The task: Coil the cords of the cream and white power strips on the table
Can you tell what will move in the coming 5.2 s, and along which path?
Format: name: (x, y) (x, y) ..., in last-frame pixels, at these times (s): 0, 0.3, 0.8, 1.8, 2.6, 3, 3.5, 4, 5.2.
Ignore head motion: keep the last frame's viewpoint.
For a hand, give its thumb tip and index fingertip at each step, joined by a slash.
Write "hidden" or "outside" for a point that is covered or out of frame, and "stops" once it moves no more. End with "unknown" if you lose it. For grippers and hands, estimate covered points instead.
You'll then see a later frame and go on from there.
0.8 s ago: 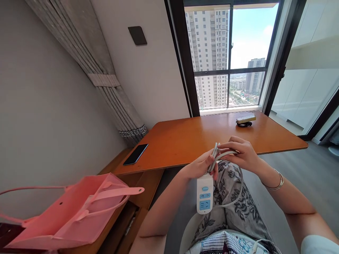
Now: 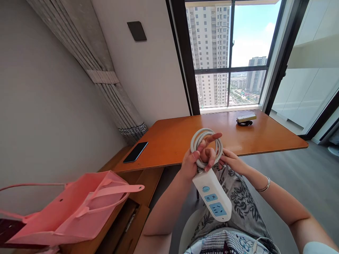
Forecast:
white power strip with blue sockets and cord: (212, 194) (206, 172) (203, 174) (197, 207) (213, 176) (209, 193) (206, 197) (205, 187) (216, 189)
left hand: (198, 151)/(202, 154) (177, 135)/(183, 138) (221, 152)/(221, 134) (214, 181)/(216, 172) (228, 157)/(229, 142) (222, 158)/(233, 160) (218, 165)/(219, 159) (216, 153)/(216, 151) (223, 161)/(222, 155)
right hand: (219, 155)/(216, 157) (227, 155)/(224, 151) (225, 163)/(218, 159) (231, 160)/(225, 159) (232, 171)/(223, 164) (223, 169)/(223, 171) (226, 149)/(221, 139) (226, 144)/(223, 146) unknown

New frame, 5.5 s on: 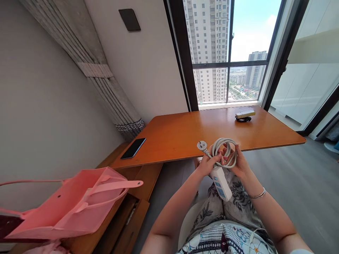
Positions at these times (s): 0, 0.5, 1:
left hand: (223, 154)/(219, 153) (223, 154)/(221, 146) (220, 148)/(221, 150)
right hand: (233, 144)/(226, 145) (230, 143)/(232, 152) (231, 143)/(233, 148)

